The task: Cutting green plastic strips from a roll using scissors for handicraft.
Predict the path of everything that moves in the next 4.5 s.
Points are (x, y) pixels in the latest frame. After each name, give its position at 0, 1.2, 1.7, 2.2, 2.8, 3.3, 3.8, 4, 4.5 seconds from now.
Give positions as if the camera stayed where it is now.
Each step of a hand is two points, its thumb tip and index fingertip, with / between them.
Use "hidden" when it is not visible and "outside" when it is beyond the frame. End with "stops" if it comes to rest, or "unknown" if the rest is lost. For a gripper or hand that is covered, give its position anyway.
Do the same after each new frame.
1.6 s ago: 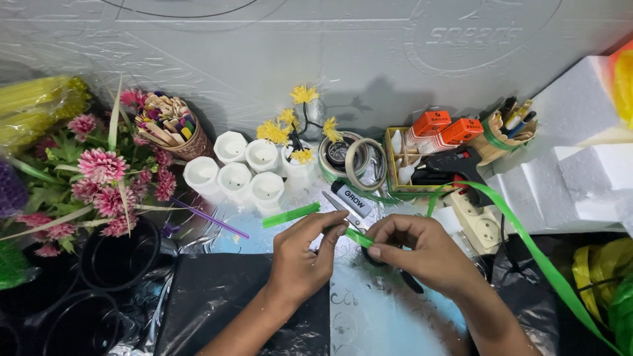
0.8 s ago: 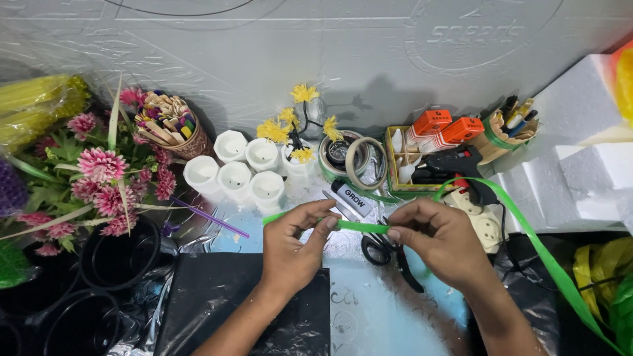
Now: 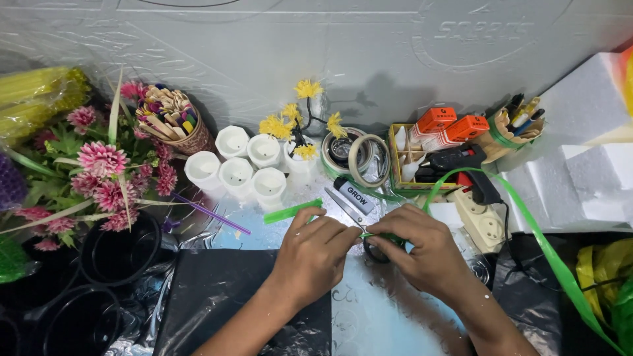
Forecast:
black-handled scissors: (358, 221) (358, 221) (366, 230) (364, 251) (382, 259) (375, 258) (380, 255) (380, 250) (377, 247)
left hand: (344, 233)/(358, 233) (352, 235)/(354, 249) (330, 209)/(329, 229) (332, 210)/(335, 223) (318, 201)/(323, 215) (315, 198)/(321, 210) (314, 198)/(321, 206) (318, 200)/(324, 210) (335, 212)/(339, 230)
right hand: (370, 239)/(369, 230) (365, 241)/(359, 234) (387, 249)/(392, 237) (381, 272)/(373, 246) (383, 288)/(379, 266) (380, 287)/(361, 271) (385, 277)/(369, 267) (385, 272)/(369, 260) (374, 265)/(363, 254)

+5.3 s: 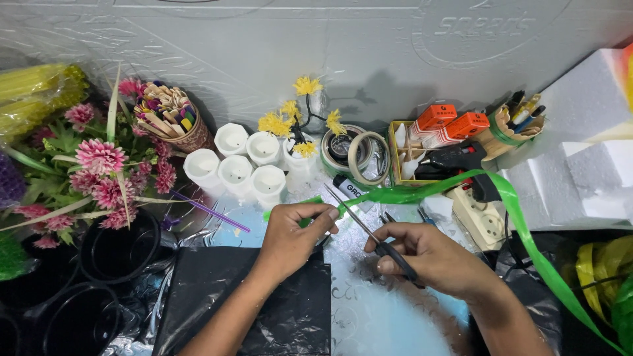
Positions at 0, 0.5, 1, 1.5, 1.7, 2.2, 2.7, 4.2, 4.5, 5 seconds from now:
black-handled scissors: (378, 243) (385, 232) (388, 225) (384, 234) (383, 280) (363, 283) stops
long green plastic ribbon: (494, 177) (495, 170) (495, 170) (498, 169) (498, 172) (493, 171) (493, 164) (499, 168) stops
short green plastic strip: hidden (323, 198) (308, 206) (305, 214) (293, 210) (297, 216) (295, 211) (307, 233) (299, 197) (299, 197)
left hand: (336, 210)/(337, 230) (321, 205)/(323, 198) (312, 212)/(311, 182) (326, 200)/(331, 187) (317, 195)/(320, 183) (331, 210)/(332, 201) (314, 204)/(320, 191) (317, 199)/(323, 189) (343, 223)/(355, 213) (351, 233)/(361, 210)
right hand: (374, 264)/(367, 256) (378, 253)/(371, 236) (379, 246)/(374, 228) (375, 265)/(369, 235) (393, 291)/(370, 283) (380, 268)/(376, 258) (390, 215)/(382, 226) (381, 240)/(371, 242) (375, 243)/(372, 236) (370, 237)/(366, 233)

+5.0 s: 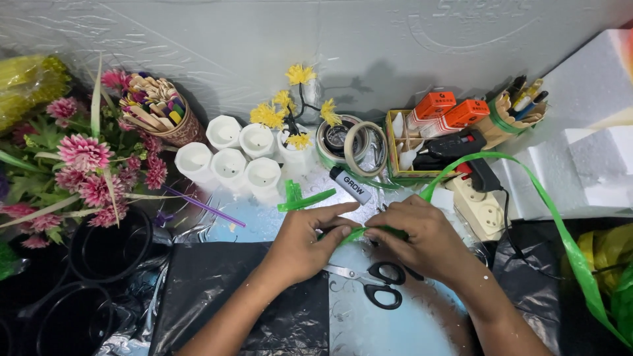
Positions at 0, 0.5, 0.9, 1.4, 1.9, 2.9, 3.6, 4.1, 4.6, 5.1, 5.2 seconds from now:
long green plastic ribbon: (500, 155) (499, 152) (502, 151) (500, 150) (504, 133) (498, 152) (500, 148) (503, 141) (499, 143) (504, 142) (485, 141)
left hand: (347, 227)/(358, 204) (332, 213)/(342, 194) (346, 229)/(350, 205) (342, 228)/(350, 204) (334, 219)/(346, 195) (339, 219)/(340, 184) (338, 216)/(340, 184) (354, 234)/(359, 211) (349, 228)/(340, 242) (352, 229)/(355, 229) (350, 229)/(350, 236)
right hand: (367, 231)/(362, 227) (381, 217)/(378, 214) (381, 218)/(387, 218) (380, 217)/(375, 214) (384, 209)/(381, 206) (385, 214)/(381, 212) (386, 211)/(384, 206) (371, 222)/(373, 221) (369, 221)/(371, 223) (369, 221)/(366, 218) (368, 220)/(367, 212)

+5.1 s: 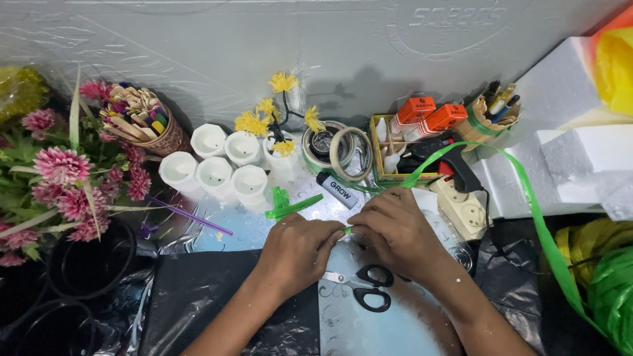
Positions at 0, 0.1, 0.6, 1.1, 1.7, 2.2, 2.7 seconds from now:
black-handled scissors: (352, 281) (352, 281) (348, 281) (361, 278) (374, 251) (362, 248) (361, 246)
long green plastic ribbon: (480, 144) (463, 143) (458, 147) (457, 150) (455, 146) (455, 138) (457, 139)
left hand: (338, 234)/(342, 233) (336, 233)/(337, 240) (312, 212)/(315, 225) (307, 208)/(311, 217) (307, 207)/(310, 212) (319, 217)/(325, 224) (316, 215)/(325, 215)
right hand: (354, 225)/(351, 222) (353, 224)/(352, 216) (375, 292)/(358, 266) (379, 294)/(367, 279) (370, 285)/(369, 263) (351, 271)/(355, 259) (346, 269)/(355, 257)

